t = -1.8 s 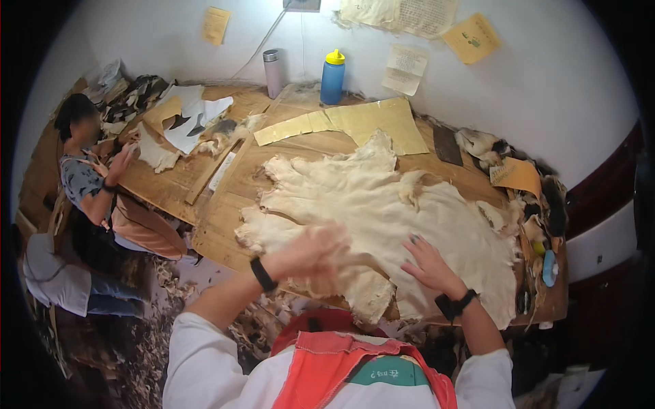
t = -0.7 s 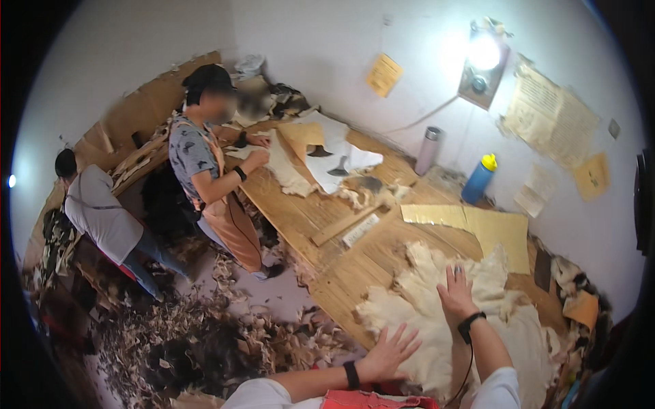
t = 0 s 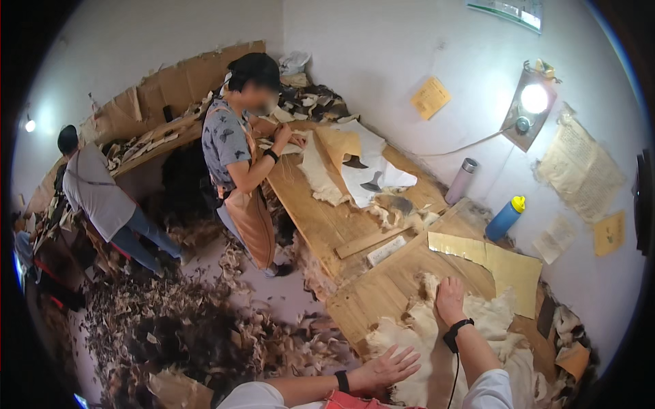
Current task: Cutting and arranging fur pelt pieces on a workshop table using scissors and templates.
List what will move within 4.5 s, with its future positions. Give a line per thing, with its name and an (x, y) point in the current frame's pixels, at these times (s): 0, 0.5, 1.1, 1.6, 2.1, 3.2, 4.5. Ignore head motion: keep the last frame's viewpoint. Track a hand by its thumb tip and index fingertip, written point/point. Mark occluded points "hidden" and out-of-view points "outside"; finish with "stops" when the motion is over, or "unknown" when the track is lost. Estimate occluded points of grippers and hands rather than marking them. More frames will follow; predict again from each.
large cream pelt: (461, 358) (452, 356) (461, 364) (461, 362) (465, 352) (475, 373) (459, 388)
left hand: (390, 387)/(418, 363) (398, 382)/(415, 371) (390, 379)/(408, 369) (405, 401)/(429, 395) (402, 408)/(424, 398) (398, 320)/(398, 305) (375, 397)/(412, 385)
right hand: (440, 286)/(444, 283) (442, 278)/(445, 285) (446, 275)/(451, 276) (466, 290)/(471, 293) (470, 274)/(472, 281) outside outside

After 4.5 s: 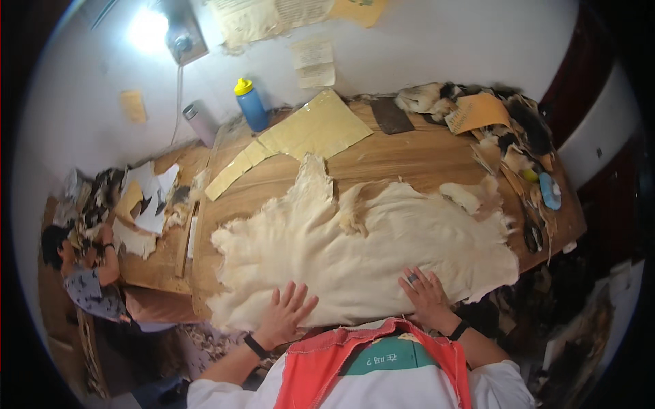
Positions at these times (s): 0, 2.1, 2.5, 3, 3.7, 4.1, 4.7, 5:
large cream pelt: (363, 256) (393, 239) (395, 246) (400, 245) (398, 243) (397, 241) stops
left hand: (309, 332)/(317, 299) (358, 198)/(347, 189) (352, 189)/(345, 186) (340, 185)/(335, 182) (342, 186)/(340, 184) (339, 187)/(338, 182) (340, 179)/(335, 181) (342, 177)/(339, 179)
right hand: (408, 314)/(403, 280) (464, 184)/(478, 171) (492, 258)/(504, 256) (521, 245)/(522, 252) (495, 200)/(497, 209) (497, 198)/(500, 207) (483, 175)/(487, 181) (486, 171)/(490, 175)

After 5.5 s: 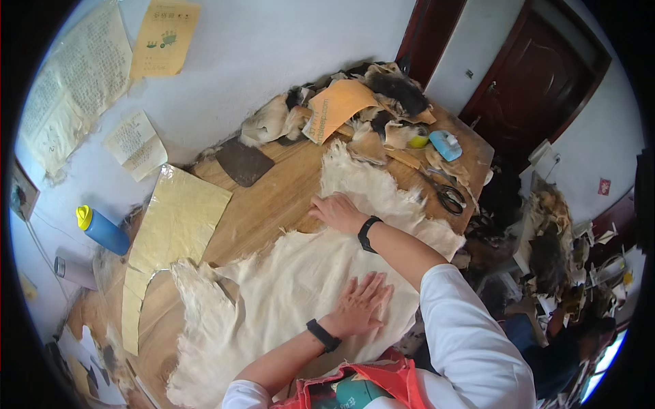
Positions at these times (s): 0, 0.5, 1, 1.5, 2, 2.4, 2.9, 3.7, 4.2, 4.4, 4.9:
large cream pelt: (302, 297) (296, 296) (291, 317) (292, 321) (290, 313) (301, 307) (301, 301) (310, 289) (256, 304) (256, 313) (268, 322)
left hand: (380, 325)/(390, 287) (382, 326)/(394, 283) (267, 341)/(240, 311) (192, 256)/(178, 260) (172, 249)/(169, 264) (242, 241)/(234, 237) (235, 238)/(228, 252) (265, 229)/(256, 234) (254, 372)/(222, 362) (245, 373)/(213, 365) (229, 357)/(194, 346)
right hand: (312, 213)/(316, 205) (304, 201)/(310, 195) (358, 277)/(347, 251) (344, 233)/(336, 207) (349, 235)/(342, 209) (339, 236)/(335, 208) unknown

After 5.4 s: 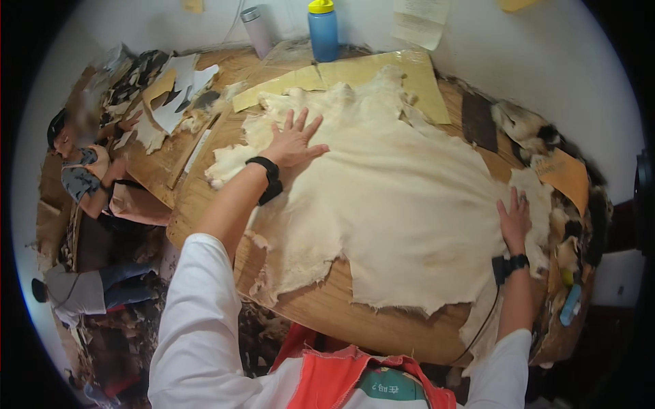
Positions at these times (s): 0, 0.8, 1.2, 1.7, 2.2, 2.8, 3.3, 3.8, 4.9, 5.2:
large cream pelt: (379, 194) (397, 212) (388, 205) (366, 214) (366, 209) (364, 204) (358, 193) (353, 191) (424, 214) (402, 202)
left hand: (328, 150)/(320, 117) (287, 193)/(274, 158) (284, 225)/(271, 182) (293, 178)/(282, 145) (316, 178)/(310, 139) (277, 203)/(276, 167) (273, 233)/(279, 222) (284, 228)/(285, 230) (407, 305)/(422, 290) (411, 302)/(417, 295)
right hand: (500, 205)/(516, 191) (487, 284)/(510, 262) (487, 280)/(509, 257) (318, 291)/(299, 272) (300, 273)/(297, 272) (327, 328)/(319, 310) (290, 195)/(303, 163) (275, 185)/(297, 148) (465, 253)/(479, 230) (442, 249)/(462, 220)

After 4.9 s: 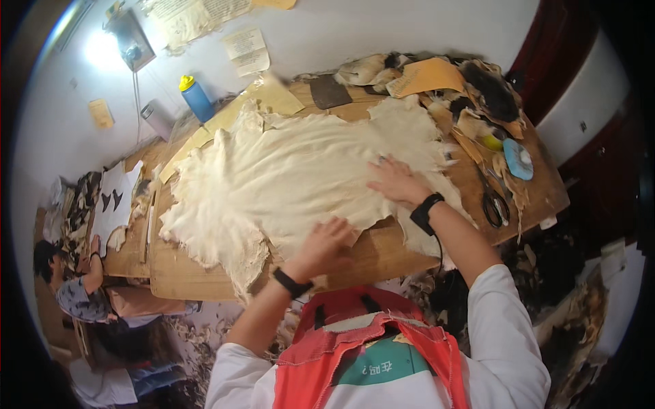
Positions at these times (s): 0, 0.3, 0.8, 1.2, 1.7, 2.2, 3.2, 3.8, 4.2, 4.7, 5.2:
large cream pelt: (307, 179) (288, 182) (272, 181) (260, 177) (253, 188) (255, 190) (248, 194) (242, 184) (259, 181) (270, 187) (273, 192)
left hand: (340, 251)/(340, 230) (347, 248)/(348, 240) (362, 227)/(358, 223) (372, 224)/(364, 215) (369, 226)/(358, 219) (344, 235)/(338, 236) (318, 239)/(313, 239) (311, 229)/(307, 229) (319, 221)/(318, 222) (324, 263)/(323, 261) (240, 208)/(228, 197)
right hand: (368, 187)/(369, 165) (345, 196)/(347, 167) (360, 198)/(350, 173) (358, 194)/(343, 171) (349, 211)/(331, 184) (345, 206)/(323, 188) (303, 211)/(286, 191) (291, 216)/(274, 193) (300, 220)/(280, 199) (293, 235)/(274, 208) (276, 199)/(276, 174)

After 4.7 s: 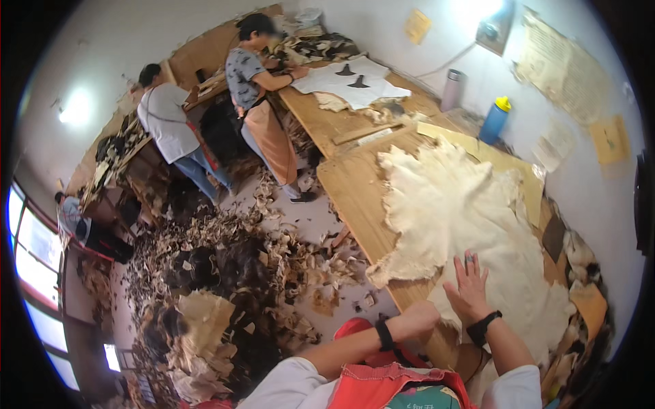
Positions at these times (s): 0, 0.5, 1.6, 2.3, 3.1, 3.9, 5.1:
large cream pelt: (476, 245) (466, 246) (496, 286) (492, 295) (506, 300) (494, 277) (503, 271)
left hand: (431, 324)/(431, 321) (437, 221)/(438, 203) (471, 358)/(473, 346) (462, 377)/(448, 381) (487, 336)/(503, 310) (469, 370)/(502, 350) (478, 377)/(507, 366)
right hand: (445, 286)/(458, 257) (467, 255)/(483, 242) (494, 370)/(512, 357) (493, 353)/(511, 337) outside/(491, 395) (532, 292)/(544, 282) (541, 292)/(560, 284)

